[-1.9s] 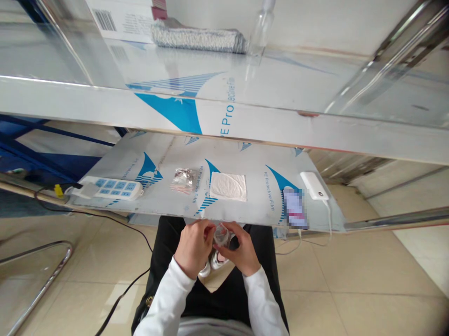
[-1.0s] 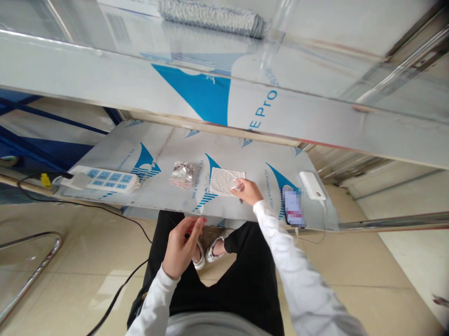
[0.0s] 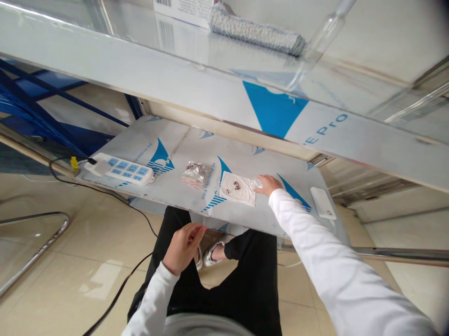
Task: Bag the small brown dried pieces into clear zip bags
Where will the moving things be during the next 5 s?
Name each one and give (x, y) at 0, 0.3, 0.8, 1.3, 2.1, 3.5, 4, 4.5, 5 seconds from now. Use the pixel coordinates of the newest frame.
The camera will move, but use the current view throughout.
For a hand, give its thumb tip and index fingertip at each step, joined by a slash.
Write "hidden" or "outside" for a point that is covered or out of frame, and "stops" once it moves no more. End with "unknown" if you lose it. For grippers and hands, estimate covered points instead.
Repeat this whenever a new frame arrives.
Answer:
small clear zip bag: (258, 184) (276, 195) stops
small clear zip bag: hidden hidden (193, 178) (228, 225) (220, 229) (235, 265) (240, 259) (238, 273) (244, 275)
left hand: (205, 230)/(207, 231) (195, 194)/(196, 190) (190, 177)/(192, 176) (229, 225)/(225, 222) (226, 236)/(225, 235) (232, 270)/(230, 276) (234, 262)/(232, 262) (238, 280)/(235, 286) (239, 277)/(237, 278)
right hand: (256, 191)/(257, 181) (267, 195)/(280, 188) (267, 265)/(271, 252) (237, 228)/(232, 220) (230, 243)/(225, 240) (246, 271)/(243, 279) (251, 269)/(249, 269) (247, 288)/(244, 282) (232, 310)/(256, 255)

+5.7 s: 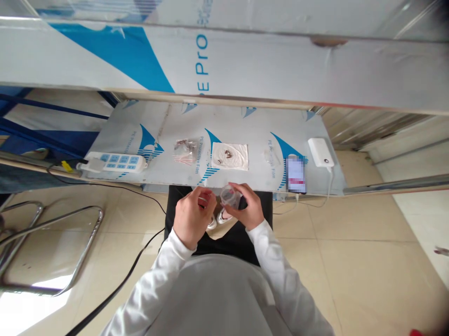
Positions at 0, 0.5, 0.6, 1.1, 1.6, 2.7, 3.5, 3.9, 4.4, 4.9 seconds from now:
small clear zip bag: (229, 196) (227, 152) (224, 152) (226, 149) (260, 149) (242, 140) (259, 161) stops
small clear zip bag: hidden hidden hidden hidden hidden hidden (183, 151) (214, 182) (213, 192) (216, 199)
left hand: (214, 198)/(213, 198) (178, 230)/(177, 231) (175, 235)/(176, 236) (184, 229)/(186, 232) (187, 169)/(188, 169) (180, 168)/(182, 168) (180, 150)/(181, 151) (206, 178)/(210, 177) (217, 194)/(217, 195) (217, 200)/(218, 203)
right hand: (226, 205)/(228, 186) (231, 158)/(231, 151) (232, 157)/(230, 151) (234, 153)/(231, 148) (254, 153)/(259, 144) (239, 146)/(243, 143) (277, 170)/(283, 163) (228, 188)/(223, 181) (222, 197)/(219, 187) (224, 201)/(220, 198)

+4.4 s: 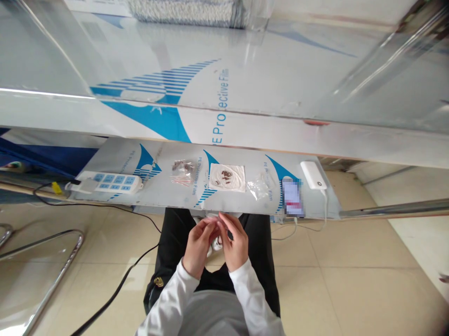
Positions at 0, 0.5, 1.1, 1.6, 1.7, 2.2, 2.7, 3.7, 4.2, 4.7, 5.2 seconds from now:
small clear zip bag: (213, 219) (214, 226) (222, 232) (220, 233) (221, 232) (233, 177) (225, 173) (256, 180) (262, 182) (262, 182) hidden
left hand: (217, 222)/(217, 222) (216, 228)/(217, 231) (214, 227)/(219, 224) (209, 228)/(215, 227) (211, 225)/(217, 223) (191, 241)/(193, 239) (183, 258)/(184, 244) (183, 256)/(184, 243) (184, 255)/(184, 242) (187, 188)/(184, 184) (184, 176)/(184, 172)
right hand: (222, 225)/(218, 214) (223, 228)/(219, 225) (216, 243)/(218, 214) (216, 241)/(215, 224) (215, 240)/(215, 224) (231, 183)/(233, 176) (227, 178)/(225, 173) (252, 180)/(261, 169) (256, 185)/(262, 176) (252, 198)/(257, 189) (240, 235)/(237, 227)

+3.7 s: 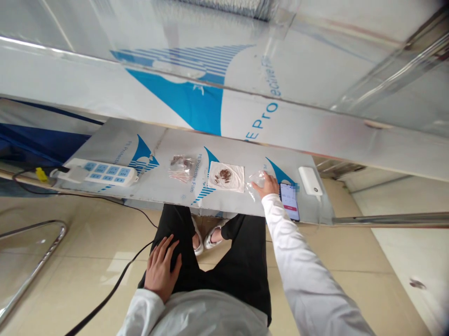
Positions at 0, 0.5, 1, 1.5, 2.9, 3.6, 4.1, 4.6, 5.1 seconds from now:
small clear zip bag: hidden hidden hidden (181, 166) (175, 168) (211, 217) (223, 226) (232, 227) (233, 179)
left hand: (178, 254)/(179, 241) (178, 253)/(179, 240) (186, 184)/(182, 180) (182, 172)/(182, 168) (170, 164)/(174, 169) (217, 219)/(215, 217) (215, 226)/(214, 227) (217, 217)/(217, 217) (194, 221)/(195, 222)
right hand: (251, 181)/(261, 171) (254, 186)/(261, 178) (251, 199)/(257, 190) (237, 235)/(235, 227) (226, 221)/(221, 216) (216, 225)/(216, 220) (230, 223)/(228, 227) (216, 239)/(220, 208) (229, 186)/(231, 180)

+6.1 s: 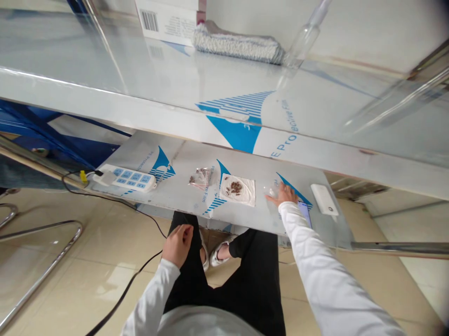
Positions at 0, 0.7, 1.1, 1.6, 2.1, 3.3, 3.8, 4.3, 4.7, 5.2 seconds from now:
small clear zip bag: hidden (203, 182) (204, 187) (230, 225) (229, 236) (229, 258) (238, 256) (238, 249) (241, 249) (241, 209)
left hand: (191, 228)/(192, 229) (197, 186)/(197, 183) (200, 188)/(199, 189) (235, 237)/(236, 227) (236, 242)/(232, 243) (226, 259)/(225, 268) (226, 260)/(225, 269) (226, 252)/(223, 258) (233, 243)/(229, 253) (227, 225)/(220, 219)
right hand: (268, 194)/(281, 182) (253, 246)/(251, 237) (232, 235)/(228, 230) (235, 225)/(229, 215) (234, 241)/(230, 230) (229, 260)/(223, 267) (250, 264)/(243, 265) (248, 261)/(245, 241) (228, 257)/(236, 233) (238, 212)/(239, 200)

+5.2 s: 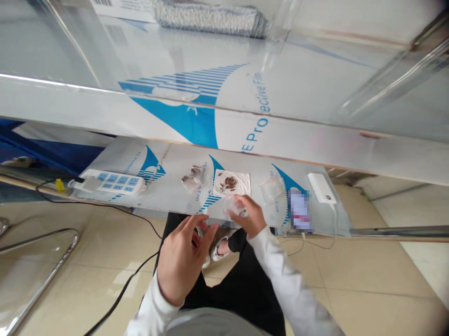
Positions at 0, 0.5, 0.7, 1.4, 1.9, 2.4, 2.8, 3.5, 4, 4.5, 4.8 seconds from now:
small clear zip bag: (234, 206) (234, 179) (234, 177) (253, 183) (274, 188) (274, 188) (274, 188) (274, 188) hidden hidden hidden
small clear zip bag: hidden hidden hidden (187, 184) (222, 211) (229, 239) (225, 246) (235, 221) (237, 180) (231, 177) (229, 179)
left hand: (215, 227)/(208, 220) (190, 235)/(190, 234) (193, 202)/(192, 200) (190, 189)/(189, 191) (222, 214)/(219, 214) (229, 247)/(228, 254) (222, 249)/(218, 254) (210, 232)/(210, 235) (194, 242)/(195, 246) stops
right hand: (230, 209)/(231, 196) (238, 180)/(235, 178) (236, 177)/(234, 178) (250, 186)/(249, 176) (255, 204)/(252, 199) (234, 243)/(229, 250) (230, 260)/(231, 228) (232, 224)/(233, 206) (237, 184)/(234, 180) (224, 180)/(222, 178) (226, 182)/(225, 181)

